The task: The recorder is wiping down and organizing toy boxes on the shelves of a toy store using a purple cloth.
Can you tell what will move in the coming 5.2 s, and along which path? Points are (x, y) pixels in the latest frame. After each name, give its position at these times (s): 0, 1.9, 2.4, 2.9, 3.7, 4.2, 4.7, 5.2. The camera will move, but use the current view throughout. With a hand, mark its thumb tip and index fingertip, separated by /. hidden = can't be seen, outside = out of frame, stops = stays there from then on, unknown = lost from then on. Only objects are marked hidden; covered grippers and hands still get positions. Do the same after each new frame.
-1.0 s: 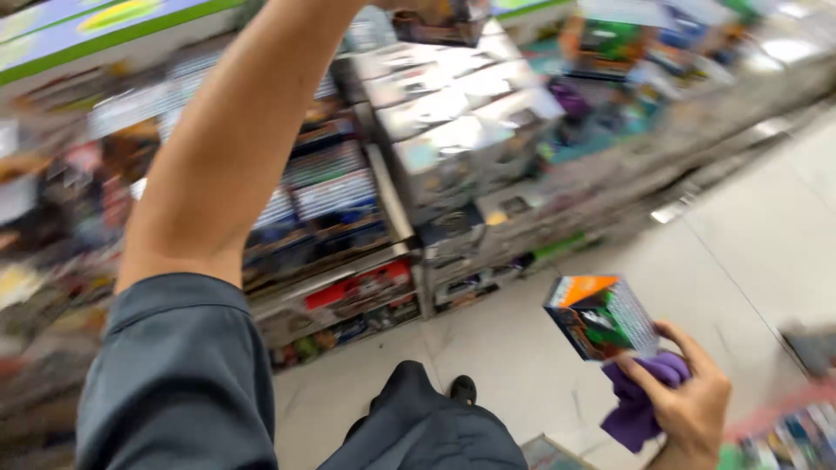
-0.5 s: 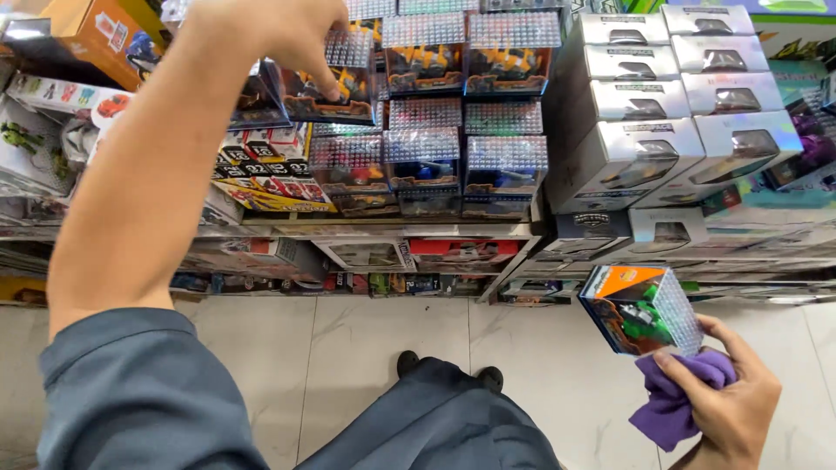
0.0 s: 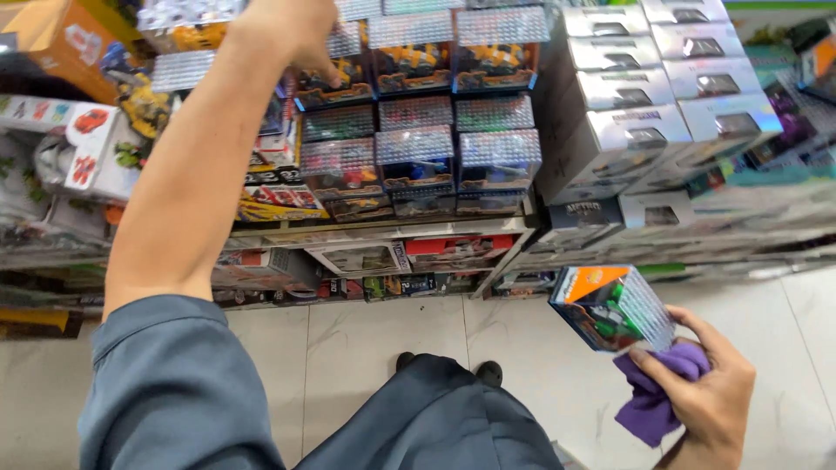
purple cloth: (657, 389) hidden hidden (645, 111) (463, 136) outside outside outside
yellow toy vehicle box: (332, 68) hidden (323, 31) stops
green toy vehicle box: (611, 308) (342, 77) (337, 86) (334, 90) (308, 85) stops
green toy vehicle box: hidden hidden hidden (525, 49) (390, 82) (401, 72) stops
left hand: (334, 87)/(308, 48) (335, 108)/(328, 51) (335, 112)/(329, 51) (346, 115)/(335, 54) (427, 295)/(422, 284) (424, 294)/(419, 283) (454, 315)/(446, 303) (504, 318)/(498, 309)

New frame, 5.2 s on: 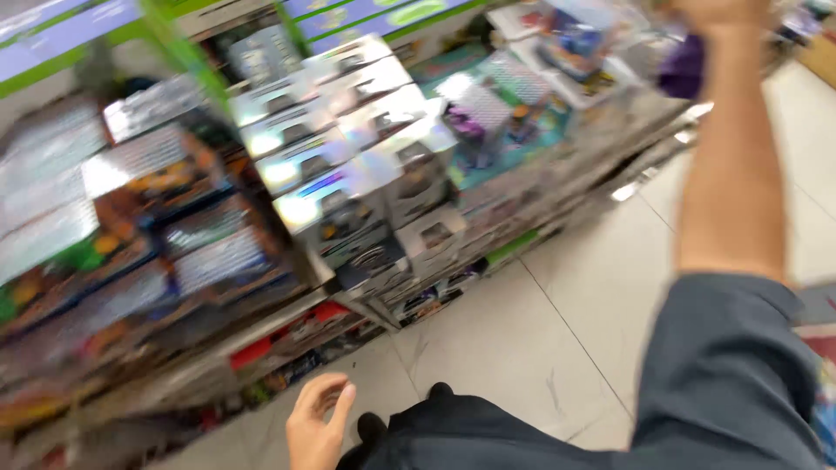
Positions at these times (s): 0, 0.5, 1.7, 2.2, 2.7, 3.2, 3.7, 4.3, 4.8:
purple cloth: (682, 68) (417, 169) hidden hidden hidden (135, 313) (144, 342) (545, 154) (537, 135)
green toy vehicle box: (516, 74) (286, 143) (175, 204) stops
green toy vehicle box: (520, 94) (520, 94) (520, 94) (422, 91) (274, 87) (3, 331) (22, 319) stops
purple toy vehicle box: (473, 116) (473, 116) (473, 116) (473, 116) hidden hidden hidden (489, 105) (420, 64)
left hand: (349, 387)/(343, 380) (294, 383)/(288, 374) (286, 395)/(281, 384) (313, 382)/(306, 372) (198, 374)/(182, 365) (89, 348)/outside (91, 337)/(0, 372) (107, 345)/(22, 360) (88, 334)/(8, 360)
right hand: (657, 30)/(687, 18) (326, 151)/(327, 103) unknown

